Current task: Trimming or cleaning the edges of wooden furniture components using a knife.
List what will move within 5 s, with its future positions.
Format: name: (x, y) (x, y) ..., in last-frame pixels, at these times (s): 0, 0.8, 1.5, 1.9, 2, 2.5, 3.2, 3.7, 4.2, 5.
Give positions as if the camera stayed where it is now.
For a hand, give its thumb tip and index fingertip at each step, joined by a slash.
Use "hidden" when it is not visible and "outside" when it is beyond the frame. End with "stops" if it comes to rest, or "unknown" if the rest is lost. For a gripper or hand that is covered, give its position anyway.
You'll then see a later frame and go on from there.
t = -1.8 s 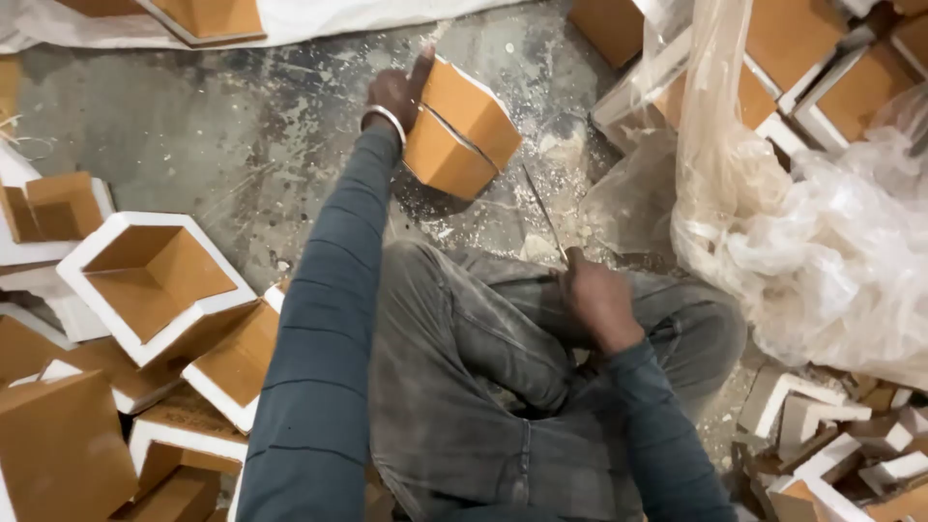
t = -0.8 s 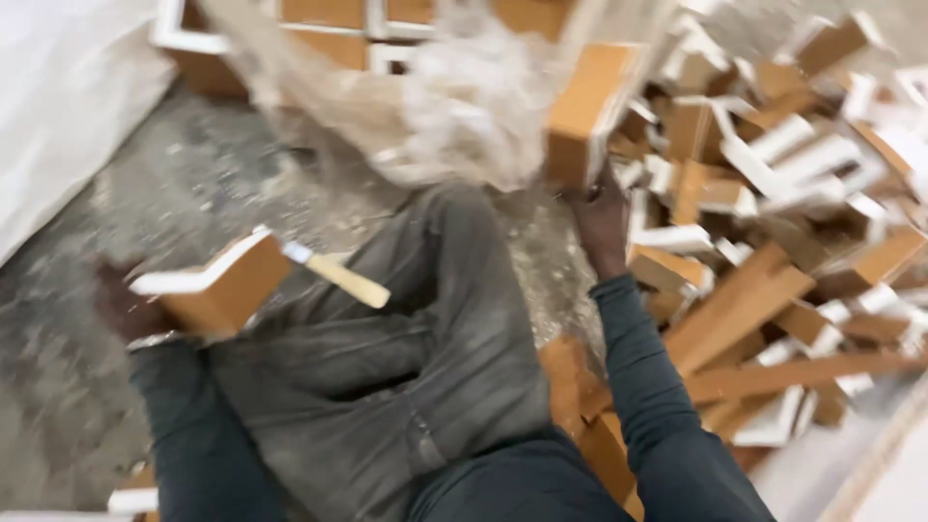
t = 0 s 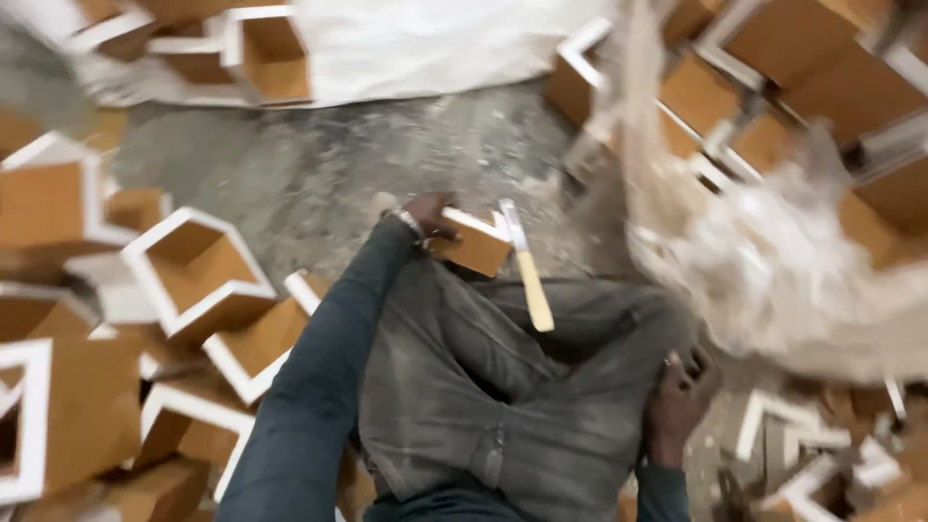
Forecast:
knife with pale wooden handle: (526, 265) (526, 265) (526, 265) (526, 265) (526, 265) (526, 265) (556, 232) (562, 234) (550, 234) (533, 230)
brown foam-lined corner piece: (473, 242) (391, 46) (391, 46) (391, 46) (391, 46) hidden hidden hidden hidden hidden
brown foam-lined corner piece: (580, 73) (580, 73) (552, 87) (489, 122) (464, 150) (489, 151) (470, 176) (469, 173) (492, 185) (498, 184)
left hand: (459, 239)/(455, 209) (485, 209)/(476, 193) (479, 210)/(469, 196) (472, 180)/(431, 152) (468, 179)/(424, 145) (458, 160)/(442, 152) (463, 168)/(431, 132) (469, 203)/(477, 179) (501, 216)/(498, 195) (509, 213)/(504, 197)
right hand: (675, 356)/(695, 349) (693, 240)/(725, 223) (546, 106)/(565, 65) (487, 174)/(484, 159) (471, 214)/(465, 200) (552, 247)/(557, 233) (548, 254)/(562, 223) (565, 245)/(560, 227) (546, 246)/(543, 238) (531, 245)/(540, 226)

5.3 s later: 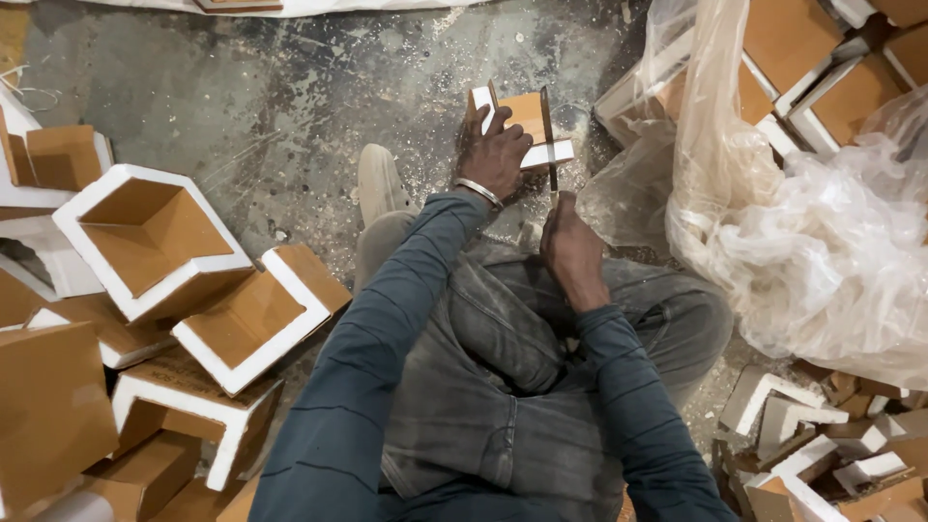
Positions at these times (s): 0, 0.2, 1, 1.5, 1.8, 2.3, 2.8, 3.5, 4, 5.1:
knife with pale wooden handle: (555, 193) (552, 181) (554, 208) (550, 209) (529, 176) (531, 198) (527, 216) (534, 242) (538, 246) (515, 222)
brown foam-lined corner piece: (518, 130) (518, 133) (513, 137) (512, 133) (507, 128) (518, 177) (506, 159) (510, 165) (509, 164) (495, 181)
left hand: (531, 164)/(525, 147) (516, 151)/(525, 148) (512, 156)/(514, 161) (509, 155)/(512, 159) (509, 153)/(513, 154) (521, 193)/(516, 154) (571, 162)/(523, 161) (569, 139)/(515, 145) (572, 130)/(515, 139) (543, 144)/(491, 149)
right hand: (552, 213)/(563, 196) (552, 203)/(562, 190) (556, 237)/(562, 222) (550, 231)/(558, 209) (531, 193)/(542, 172) (536, 208)/(539, 207) (532, 224)/(538, 218) (541, 263)/(546, 247) (546, 270)/(551, 258) (517, 234)/(524, 229)

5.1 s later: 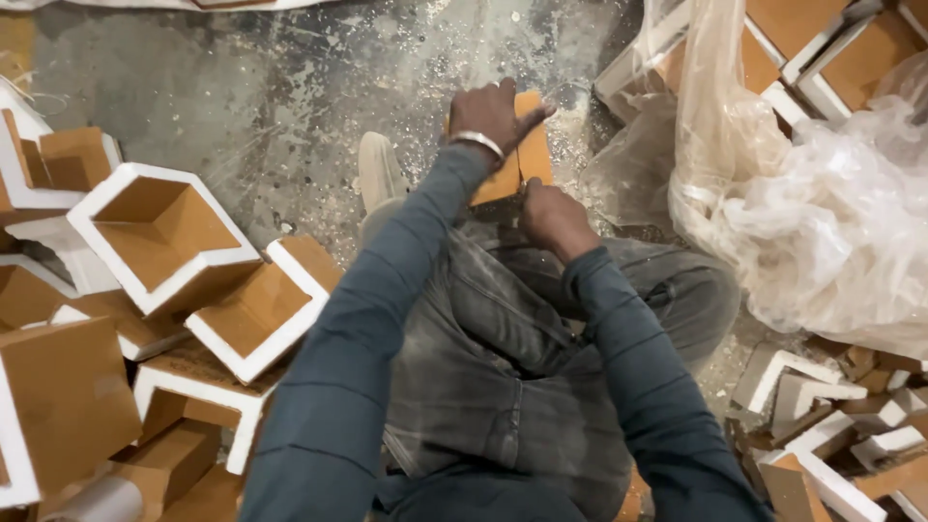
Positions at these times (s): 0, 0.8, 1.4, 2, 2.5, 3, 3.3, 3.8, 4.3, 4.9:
knife with pale wooden handle: (525, 188) (527, 210) (536, 226) (532, 222) (536, 223) (528, 213) (527, 206) (503, 186) (521, 241) (523, 228)
brown foam-lined corner piece: (503, 148) (504, 146) (510, 143) (508, 137) (513, 141) (497, 163) (496, 169) (479, 158) (486, 154) (484, 130)
left hand: (551, 105)/(497, 115) (535, 82)/(491, 94) (534, 81)/(492, 96) (537, 79)/(494, 91) (541, 76)/(496, 91) (516, 76)/(484, 107) (480, 97)/(464, 72) (484, 183)/(491, 128) (496, 181)/(494, 112) (493, 170)/(478, 111)
right hand: (528, 201)/(535, 196) (536, 231)/(544, 219) (551, 258)/(555, 243) (537, 249)/(550, 238) (538, 256)/(555, 247) (530, 232)/(540, 214) (540, 220)/(546, 215) (536, 221)/(533, 203) (540, 253)/(545, 234) (534, 251)/(541, 237)

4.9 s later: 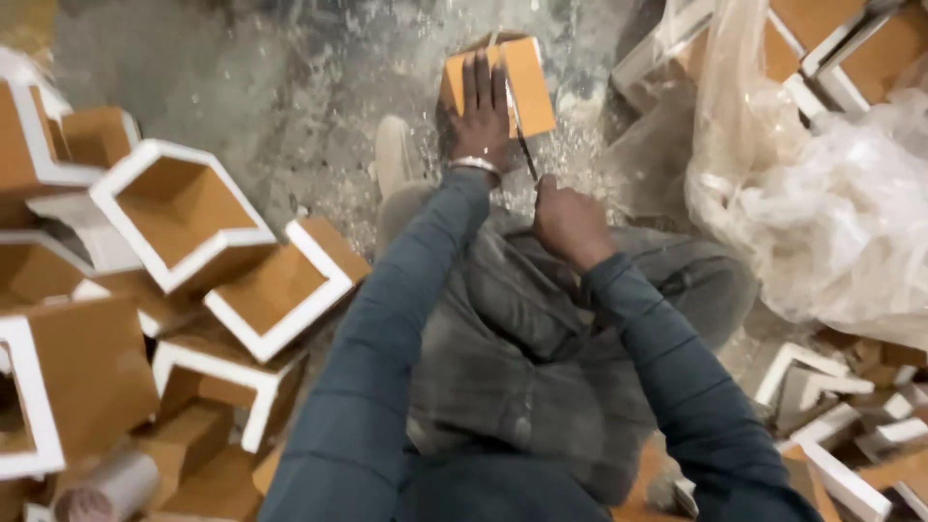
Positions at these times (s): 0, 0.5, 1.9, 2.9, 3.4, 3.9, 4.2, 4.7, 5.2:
knife with pale wooden handle: (534, 174) (533, 190) (531, 219) stops
brown foam-lined corner piece: (496, 93) (472, 81) (456, 81) (456, 67) (465, 71) (428, 124) outside hidden hidden
narrow brown and white corner strip: hidden (531, 80) (667, 116) hidden hidden hidden hidden hidden hidden
left hand: (502, 135)/(493, 71) (492, 110)/(493, 57) (477, 100)/(470, 43) (439, 86)/(415, 51) (439, 94)/(441, 91) (397, 82)/(376, 83) outside (473, 114)/(471, 96) (483, 137)/(474, 128)
right hand: (541, 206)/(548, 195) (538, 215)/(550, 200) (663, 189)/(679, 152) (913, 492)/outside (645, 304)/(683, 290) (646, 317)/(670, 308) (637, 319)/(656, 311) (658, 304)/(689, 290) (795, 108)/(799, 97)

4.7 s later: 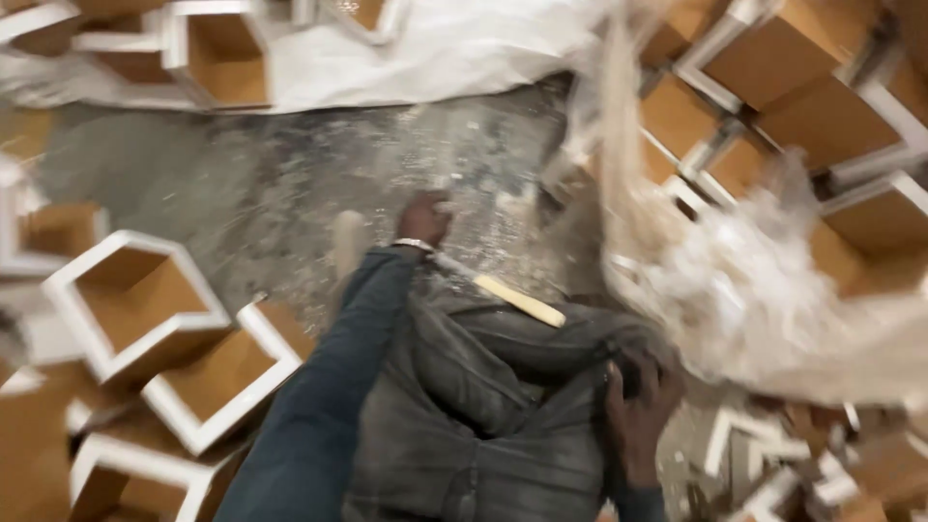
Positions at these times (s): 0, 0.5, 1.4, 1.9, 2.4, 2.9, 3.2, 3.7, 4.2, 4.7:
knife with pale wooden handle: (496, 289) (496, 289) (496, 289) (496, 289) (496, 289) (515, 289) (577, 266) (514, 240) (515, 242) (507, 230)
brown foam-lined corner piece: hidden hidden outside (583, 195) (526, 232) (466, 190) (472, 198) stops
left hand: (449, 213)/(447, 199) (457, 230)/(450, 223) (452, 226)/(444, 224) (477, 205)/(473, 186) (501, 242)/(501, 199) (477, 207)/(466, 183) (477, 215)/(472, 194) (481, 216)/(483, 206) stops
right hand: (612, 365)/(636, 351) (693, 207)/(695, 199) outside (613, 246)/(625, 220) (560, 250)/(568, 230) (543, 303)/(540, 281) (596, 296)/(593, 286) (523, 270)/(526, 246) (520, 265)/(528, 250) (513, 257)/(521, 240)

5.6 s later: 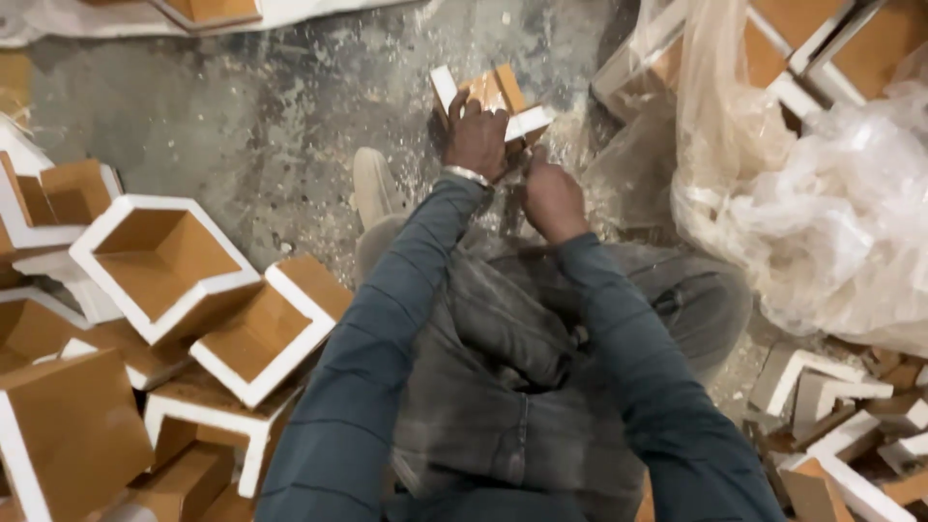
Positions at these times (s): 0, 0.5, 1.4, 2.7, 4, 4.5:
knife with pale wooden handle: (528, 154) (526, 143) (525, 161) (480, 210) (501, 202) (504, 195)
brown foam-lined corner piece: (490, 109) (482, 96) (486, 96) (469, 129) (481, 131) (480, 135)
left hand: (496, 129)/(500, 121) (499, 130)/(498, 120) (496, 124)/(497, 114) (525, 80)/(482, 98) (526, 59)/(485, 89) (508, 58)/(470, 89)
right hand: (535, 174)/(543, 154) (533, 179)/(537, 159) (537, 183)/(540, 173) (514, 204)/(521, 192) (528, 210)/(535, 203) (526, 219)/(532, 203)

